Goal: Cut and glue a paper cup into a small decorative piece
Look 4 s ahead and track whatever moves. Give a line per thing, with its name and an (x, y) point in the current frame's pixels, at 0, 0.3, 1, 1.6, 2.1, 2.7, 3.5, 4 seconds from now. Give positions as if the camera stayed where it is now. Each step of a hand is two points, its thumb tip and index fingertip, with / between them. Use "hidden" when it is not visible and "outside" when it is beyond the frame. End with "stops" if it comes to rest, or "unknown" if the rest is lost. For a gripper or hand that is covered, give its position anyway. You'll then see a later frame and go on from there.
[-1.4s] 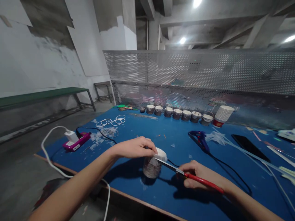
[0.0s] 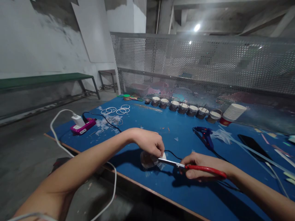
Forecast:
right hand: (185, 177)/(190, 180) (183, 176)/(186, 178) (186, 177)/(189, 179) (184, 177)/(194, 178) (185, 176)/(193, 178) (184, 177)/(194, 178) stops

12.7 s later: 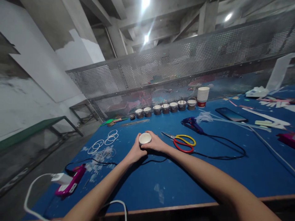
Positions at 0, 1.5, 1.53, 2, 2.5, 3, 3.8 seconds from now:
small paper cup wrapped in gray film: (145, 141) (149, 146) (149, 146) (147, 152) (141, 147) (144, 149) (144, 147)
left hand: (147, 153)/(142, 133) (152, 146)/(148, 138) (151, 145)/(148, 137) (146, 145)/(146, 139) (137, 141)/(140, 135) (142, 144)/(143, 135) (143, 144)/(140, 134)
right hand: (141, 148)/(144, 133) (150, 156)/(149, 148) (150, 156)/(149, 149) (147, 166)/(147, 138) (155, 148)/(150, 147) (151, 148)/(151, 149) (154, 148)/(151, 150)

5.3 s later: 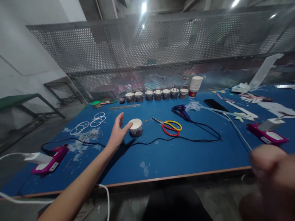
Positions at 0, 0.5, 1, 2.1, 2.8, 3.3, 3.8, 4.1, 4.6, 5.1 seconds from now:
small paper cup wrapped in gray film: (136, 128) (136, 128) (136, 128) (141, 121) (148, 126) (146, 126) (148, 126) stops
left hand: (132, 123)/(125, 113) (130, 122)/(127, 118) (132, 128)/(132, 126) (142, 125)/(142, 125) (144, 132)/(143, 121) (144, 131)/(144, 127) (143, 132)/(145, 123) (134, 124)/(137, 124) (131, 122)/(131, 129) (145, 128)/(148, 127)

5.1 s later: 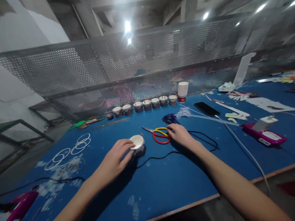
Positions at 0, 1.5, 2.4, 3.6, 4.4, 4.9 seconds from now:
blue hot glue gun: (171, 119) (170, 119) (176, 114) (156, 158) (155, 161) (155, 161)
left hand: (132, 152)/(136, 149) (131, 150)/(129, 154) (136, 155)/(139, 153) (137, 153)/(133, 149) (135, 150)/(133, 152) (137, 156)/(134, 151)
right hand: (169, 130)/(165, 131) (169, 123)/(170, 121) (170, 120)/(170, 123) (153, 163)/(159, 166) (152, 166)/(157, 170) (152, 165)/(157, 169)

